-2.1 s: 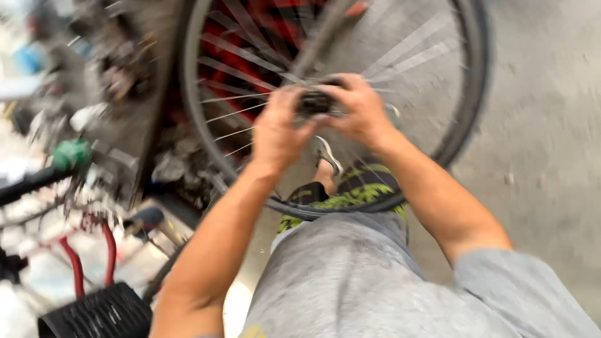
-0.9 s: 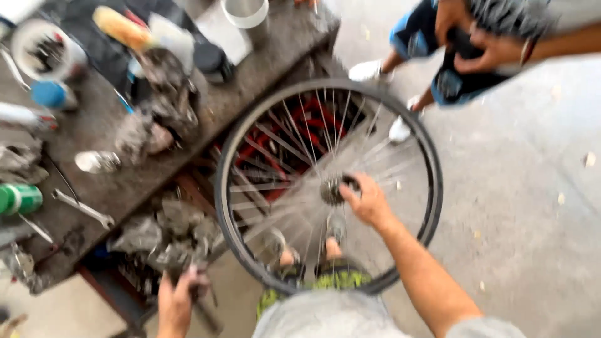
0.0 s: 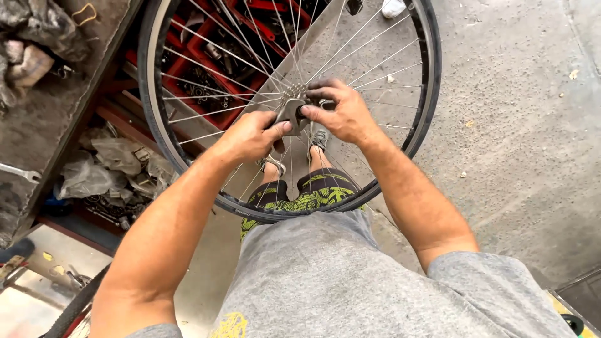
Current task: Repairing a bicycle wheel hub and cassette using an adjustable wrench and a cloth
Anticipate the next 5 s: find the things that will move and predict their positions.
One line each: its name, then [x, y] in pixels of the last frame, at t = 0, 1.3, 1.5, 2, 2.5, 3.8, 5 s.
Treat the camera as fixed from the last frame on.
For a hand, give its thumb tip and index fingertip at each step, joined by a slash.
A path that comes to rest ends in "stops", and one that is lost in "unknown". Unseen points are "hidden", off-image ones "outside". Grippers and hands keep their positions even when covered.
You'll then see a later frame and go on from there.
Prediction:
large adjustable wrench: [285, 127] [282, 149] [282, 147] [282, 163] [236, 151] [252, 139] [235, 130]
left hand: [292, 125]/[284, 140] [300, 121]/[285, 144] [300, 118]/[285, 143] [293, 122]/[303, 143] [273, 129]/[263, 152] [290, 113]/[276, 140] [290, 109]/[271, 133]
right hand: [302, 110]/[306, 93] [301, 111]/[306, 97] [300, 111]/[305, 97] [298, 111]/[304, 97] [302, 108]/[307, 89] [295, 115]/[284, 96] [294, 114]/[283, 95]

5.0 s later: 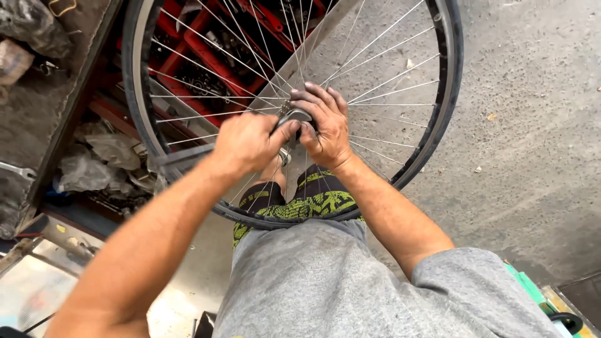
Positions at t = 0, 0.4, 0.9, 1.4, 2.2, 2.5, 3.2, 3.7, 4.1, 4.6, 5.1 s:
bicycle wheel with cassette: [293, 86] [295, 87] [288, 87] [291, 81] [299, 85] [282, 93] [294, 98] [289, 112] stops
large adjustable wrench: [235, 143] [276, 179] [211, 109] [260, 154] [220, 189] [229, 198] [214, 193] [170, 202] [176, 225] [169, 219] [186, 195]
dirty cloth rag: [26, 39] [26, 39] [26, 39] [26, 39] [26, 39] [26, 39] [26, 39] [26, 39] outside outside [386, 160]
splined cassette removal socket: [302, 128] [305, 125] hidden hidden [309, 120] [307, 121] [322, 104] [315, 112] stops
left hand: [296, 122]/[274, 144] [290, 153]/[291, 176] [291, 121]/[264, 128] [294, 130]/[280, 149] [226, 179]/[231, 200] [240, 192]/[240, 193] [218, 193]/[220, 185] [176, 204]/[182, 200] [177, 226]/[183, 221] [175, 223]/[180, 216] [198, 202]/[195, 190]
right hand: [300, 125]/[290, 102] [302, 124]/[292, 102] [299, 128]/[288, 103] [297, 129]/[289, 106] [333, 90]/[313, 77] [310, 119]/[307, 101] [317, 121]/[341, 104] [220, 141]/[216, 86] [44, 50]/outside unknown

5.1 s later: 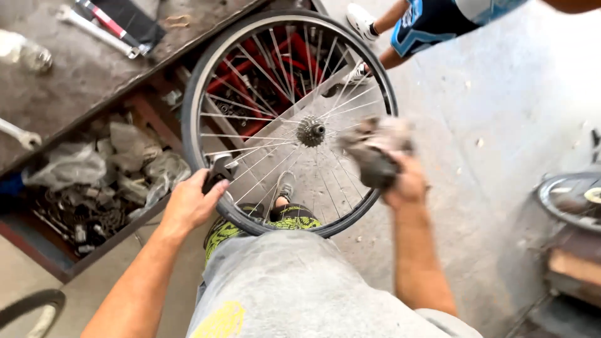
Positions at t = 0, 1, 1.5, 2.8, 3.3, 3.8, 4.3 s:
bicycle wheel with cassette: [296, 125] [306, 125] [311, 124] [319, 124] [317, 126] [321, 120] [320, 110]
large adjustable wrench: [212, 178] [275, 104] [280, 98] [294, 72] [293, 77] [294, 139] [293, 132]
dirty cloth rag: [376, 148] [338, 148] [338, 149] [343, 149] [341, 150] [346, 144] [347, 123]
left hand: [227, 181]/[216, 180] [319, 132]/[293, 128] [323, 134]/[288, 127] [318, 139]/[297, 119] [315, 145]/[293, 119] [319, 140]/[293, 152] [308, 131]/[297, 142]
right hand: [389, 142]/[390, 131] [292, 144]/[305, 118] [293, 140]/[310, 116] [299, 133]/[322, 110] [296, 137]/[327, 109] [309, 132]/[323, 109] [321, 138]/[317, 111]

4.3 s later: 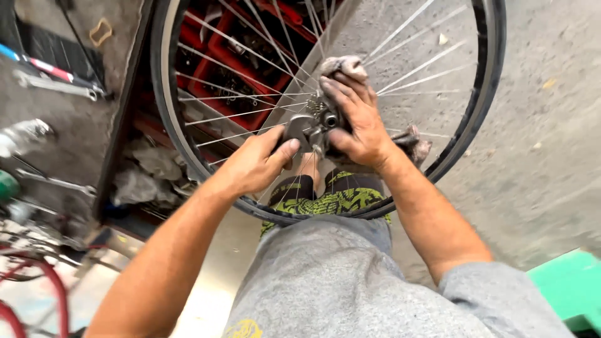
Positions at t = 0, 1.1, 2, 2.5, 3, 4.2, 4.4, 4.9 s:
bicycle wheel with cassette: [326, 80] [297, 92] [292, 101] [292, 100] [315, 90] [311, 99] [301, 101] [297, 98]
large adjustable wrench: [280, 148] [264, 159] [259, 179] [267, 182] [305, 185] [265, 195] [263, 175] [274, 166]
dirty cloth rag: [366, 103] [335, 110] [334, 119] [338, 122] [361, 113] [353, 124] [342, 127] [341, 121]
left hand: [298, 145]/[292, 154] [276, 171]/[268, 168] [268, 189]/[263, 178] [276, 195]/[270, 182] [305, 195]/[299, 199] [268, 202]/[264, 203] [280, 184]/[279, 185] [279, 159]/[281, 182]
right hand: [326, 138]/[322, 85] [323, 136]/[334, 108] [318, 131]/[323, 110] [317, 130]/[320, 108] [323, 126]/[320, 109] [332, 129]/[326, 109] [330, 122]/[326, 110] [328, 122]/[331, 98]

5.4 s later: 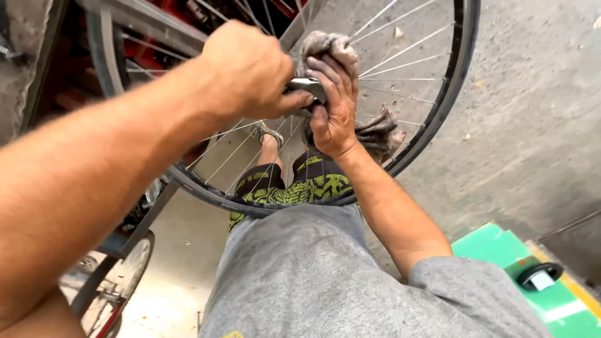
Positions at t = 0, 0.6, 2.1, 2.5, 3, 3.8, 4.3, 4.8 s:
bicycle wheel with cassette: [286, 66] [299, 67] [295, 56] [283, 67] [279, 72] [278, 71] [285, 68] [285, 68]
large adjustable wrench: [216, 54] [309, 88] [294, 129] [269, 145] [284, 132] [276, 133] [269, 160] [275, 146]
dirty cloth rag: [349, 99] [374, 128] [356, 96] [343, 90] [339, 93] [334, 82] [356, 95] [356, 95]
splined cassette removal socket: hidden hidden [318, 109] [316, 112] [314, 114] [296, 127] [284, 155] [304, 146]
left hand: [317, 101]/[257, 89] [314, 109]/[284, 84] [306, 128]/[299, 140] [289, 138]/[283, 152] [306, 133]/[289, 125] [305, 149]/[291, 117] [302, 179]/[288, 147] [313, 161]/[305, 144]
right hand: [316, 105]/[307, 72] [312, 114]/[307, 84] [335, 102]/[308, 72] [314, 99]/[312, 67] [334, 96]/[333, 68] [327, 112]/[342, 81] [351, 121]/[359, 99] [315, 167]/[314, 139]

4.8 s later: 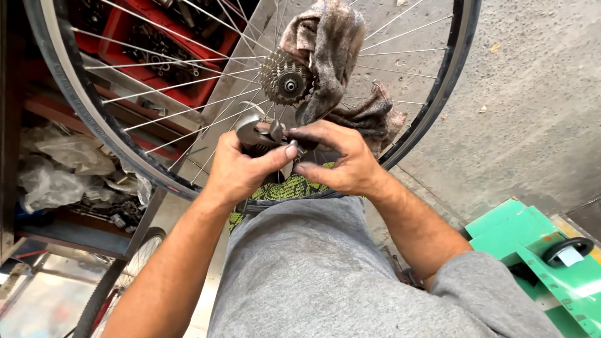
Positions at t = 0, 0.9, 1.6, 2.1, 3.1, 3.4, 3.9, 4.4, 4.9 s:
large adjustable wrench: [255, 143] [203, 179] [144, 217] [149, 216] [141, 210] [154, 217] [176, 221] stops
splined cassette removal socket: [286, 141] [323, 128] [170, 177] [93, 196] [100, 150] [290, 53] [282, 77] [288, 73] [294, 71]
left hand: [298, 155]/[289, 137] [233, 170]/[228, 159] [145, 213]/[152, 205] [139, 217]/[147, 202] [142, 209]/[153, 201] [154, 194]/[157, 204] [164, 198]/[174, 201] stops
right hand: [298, 163]/[295, 132] [318, 146]/[322, 112] [180, 193]/[157, 164] [102, 203]/[91, 191] [111, 162]/[95, 143] [289, 74]/[288, 41] [274, 91]/[283, 66] [293, 90]/[291, 59] [298, 89]/[287, 63]

